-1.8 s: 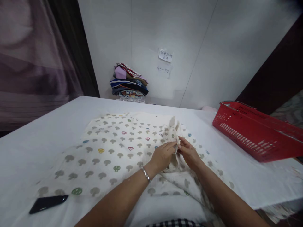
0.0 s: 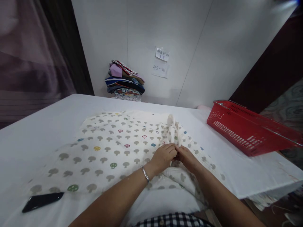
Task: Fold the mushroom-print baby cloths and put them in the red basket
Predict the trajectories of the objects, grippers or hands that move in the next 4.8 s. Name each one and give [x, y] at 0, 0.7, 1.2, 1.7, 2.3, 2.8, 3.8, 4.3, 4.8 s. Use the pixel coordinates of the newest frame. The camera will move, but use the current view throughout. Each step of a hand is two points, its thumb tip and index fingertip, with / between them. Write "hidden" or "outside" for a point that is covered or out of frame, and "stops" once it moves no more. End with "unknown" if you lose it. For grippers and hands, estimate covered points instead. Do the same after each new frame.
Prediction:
white mushroom-print baby cloth: [132, 153] [138, 153] [160, 148] [164, 144] [166, 140] [160, 138] [162, 134] [170, 135] [170, 144]
left hand: [173, 154]/[177, 156] [178, 159]/[179, 152] [169, 148]/[171, 148] [164, 124]/[162, 124] [160, 105]/[157, 105] [158, 111]/[156, 112] unknown
right hand: [176, 146]/[174, 151] [208, 125]/[207, 123] [225, 113]/[222, 114] [217, 116]/[216, 116] [215, 116]/[215, 116] [210, 117]/[210, 119] [271, 103]/[268, 104] outside [260, 102]/[259, 101]

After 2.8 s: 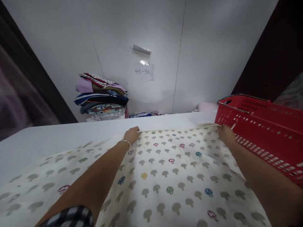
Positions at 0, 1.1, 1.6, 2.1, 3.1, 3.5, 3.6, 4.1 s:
white mushroom-print baby cloth: [147, 177] [138, 188] outside outside [157, 182] [157, 183] [156, 182] [152, 185]
right hand: [218, 127]/[219, 129] outside unknown

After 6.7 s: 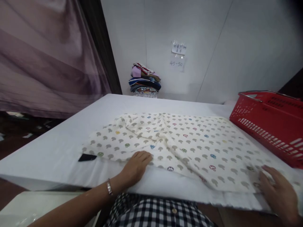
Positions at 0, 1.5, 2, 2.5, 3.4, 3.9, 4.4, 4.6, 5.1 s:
white mushroom-print baby cloth: [175, 145] [161, 145] [162, 143] [164, 141] [186, 151] [184, 148] [180, 148] [177, 147] [175, 149]
left hand: [146, 166]/[155, 162] [103, 128]/[100, 129] unknown
right hand: [259, 174]/[258, 167] [176, 171]/[172, 158] unknown

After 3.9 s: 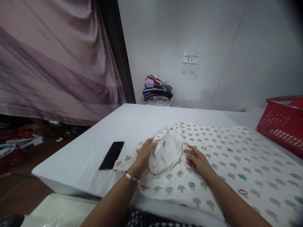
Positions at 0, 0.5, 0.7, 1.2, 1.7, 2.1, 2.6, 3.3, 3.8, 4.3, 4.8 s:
white mushroom-print baby cloth: [208, 163] [203, 162] [200, 161] [199, 164] [204, 168] [206, 170] [207, 174] [209, 176] [209, 172] [182, 155] [171, 143]
left hand: [157, 144]/[158, 140] [140, 129]/[145, 132] [139, 136]/[144, 139] [147, 150]/[153, 144] [172, 167]/[166, 160] [156, 149]/[157, 145] [165, 155]/[166, 155] [171, 167]/[176, 161] [160, 152]/[162, 150] [126, 100]/[124, 101] [124, 105]/[123, 105]
right hand: [188, 153]/[187, 146] [180, 143]/[181, 140] [178, 144]/[182, 147] [180, 142]/[181, 145] [173, 155]/[171, 152] [174, 158]/[173, 153] [172, 162]/[170, 157] [175, 163]/[170, 157] [175, 162]/[169, 149] [184, 159]/[180, 152] [186, 161]/[183, 148]

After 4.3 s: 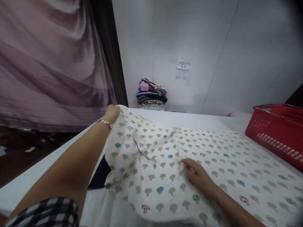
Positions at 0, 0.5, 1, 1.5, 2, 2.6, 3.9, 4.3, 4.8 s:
white mushroom-print baby cloth: [185, 165] [167, 145] [159, 144] [155, 146] [152, 145] [157, 148] [164, 147] [167, 152] [185, 169]
left hand: [122, 106]/[119, 106] [118, 110]/[116, 110] [119, 120]/[119, 120] [118, 118]/[119, 118] [117, 118]/[118, 119] [117, 119]/[117, 120] [144, 124]/[141, 123] [152, 142]/[151, 136] [141, 144]/[140, 138]
right hand: [187, 169]/[181, 161] [187, 170]/[184, 156] [172, 145]/[169, 138] [154, 128]/[154, 128] [151, 124]/[152, 126] [148, 124]/[149, 124] [161, 131]/[166, 127] [177, 138]/[180, 132] [184, 145]/[186, 139]

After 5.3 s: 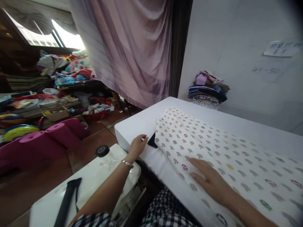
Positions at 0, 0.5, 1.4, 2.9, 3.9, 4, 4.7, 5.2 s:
white mushroom-print baby cloth: [223, 163] [223, 161] [224, 160] [207, 153] [173, 139] [171, 138] [168, 137] [165, 137]
left hand: [148, 138]/[148, 138] [161, 138]/[161, 135] unknown
right hand: [194, 174]/[190, 159] [179, 162]/[175, 148] [176, 154]/[171, 148] [166, 166]/[161, 162] [171, 111]/[170, 111] [170, 111]/[169, 111] [170, 110]/[171, 110] [171, 106]/[171, 107]

